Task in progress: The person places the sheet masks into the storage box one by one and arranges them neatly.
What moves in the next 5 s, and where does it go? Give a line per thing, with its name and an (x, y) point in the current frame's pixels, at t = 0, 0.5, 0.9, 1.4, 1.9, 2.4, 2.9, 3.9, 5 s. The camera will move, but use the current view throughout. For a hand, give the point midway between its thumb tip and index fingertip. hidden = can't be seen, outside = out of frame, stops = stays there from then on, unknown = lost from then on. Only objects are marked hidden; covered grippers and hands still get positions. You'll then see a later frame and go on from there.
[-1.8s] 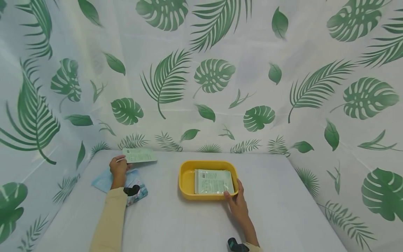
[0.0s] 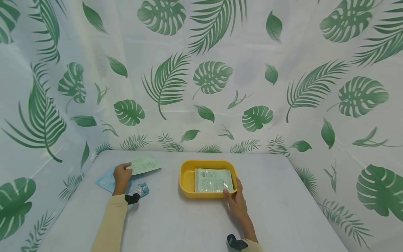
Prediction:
pale green sheet mask packet: (144, 166) (154, 162) (177, 159) (201, 177) (209, 179) (210, 179) (213, 180) stops
left hand: (137, 166) (150, 157) (172, 154) (195, 167) (200, 175) (201, 178) (204, 181) (205, 179) (209, 180)

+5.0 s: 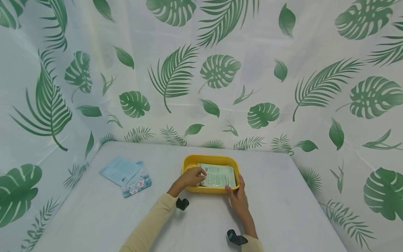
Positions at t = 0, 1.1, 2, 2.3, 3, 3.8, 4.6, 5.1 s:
left hand: (212, 176) (205, 167) (177, 183) (175, 186) (155, 183) (113, 172) stops

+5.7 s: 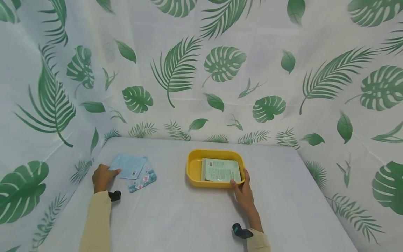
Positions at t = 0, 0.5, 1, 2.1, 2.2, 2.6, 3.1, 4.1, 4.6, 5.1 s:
light blue and yellow sheet mask packet: (127, 166) (127, 167) (123, 168) (138, 157) (138, 152) (140, 153) (174, 152) (205, 167) (209, 167) (218, 170)
left hand: (121, 171) (116, 170) (114, 171) (136, 159) (137, 157) (138, 151) (167, 150) (201, 159) (204, 161) (207, 169)

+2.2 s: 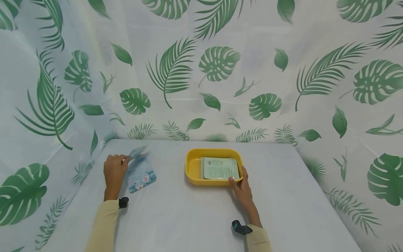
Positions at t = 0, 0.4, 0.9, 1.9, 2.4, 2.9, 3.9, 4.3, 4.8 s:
light blue and yellow sheet mask packet: (137, 153) (138, 153) (172, 152) (203, 165) (207, 166) (215, 168) (220, 168) stops
left hand: (136, 157) (137, 152) (165, 150) (199, 158) (202, 160) (206, 167) (212, 170) stops

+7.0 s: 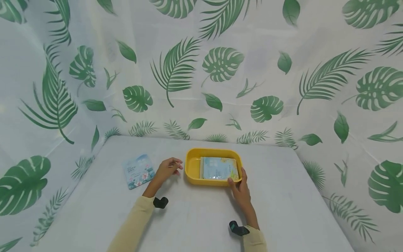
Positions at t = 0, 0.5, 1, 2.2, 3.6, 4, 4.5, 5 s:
blue sheet mask packet with pink flowers: (139, 172) (139, 172) (140, 171) (139, 175) (169, 161) (189, 164) (199, 166) (207, 167)
left hand: (188, 163) (157, 166) (151, 167) (135, 171) (166, 156) (185, 157) (195, 158) (201, 160)

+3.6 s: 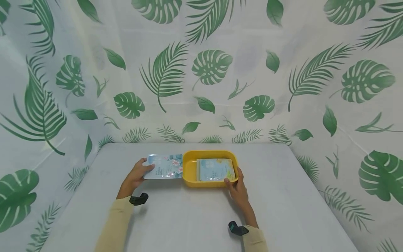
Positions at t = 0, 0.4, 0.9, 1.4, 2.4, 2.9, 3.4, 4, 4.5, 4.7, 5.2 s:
blue sheet mask packet with pink flowers: (163, 167) (182, 168) (193, 170) (201, 171) (213, 170) (215, 171) stops
left hand: (160, 161) (179, 161) (189, 162) (195, 164) (206, 170) (206, 172) (210, 172) (211, 173) (209, 173) (207, 175) (198, 182)

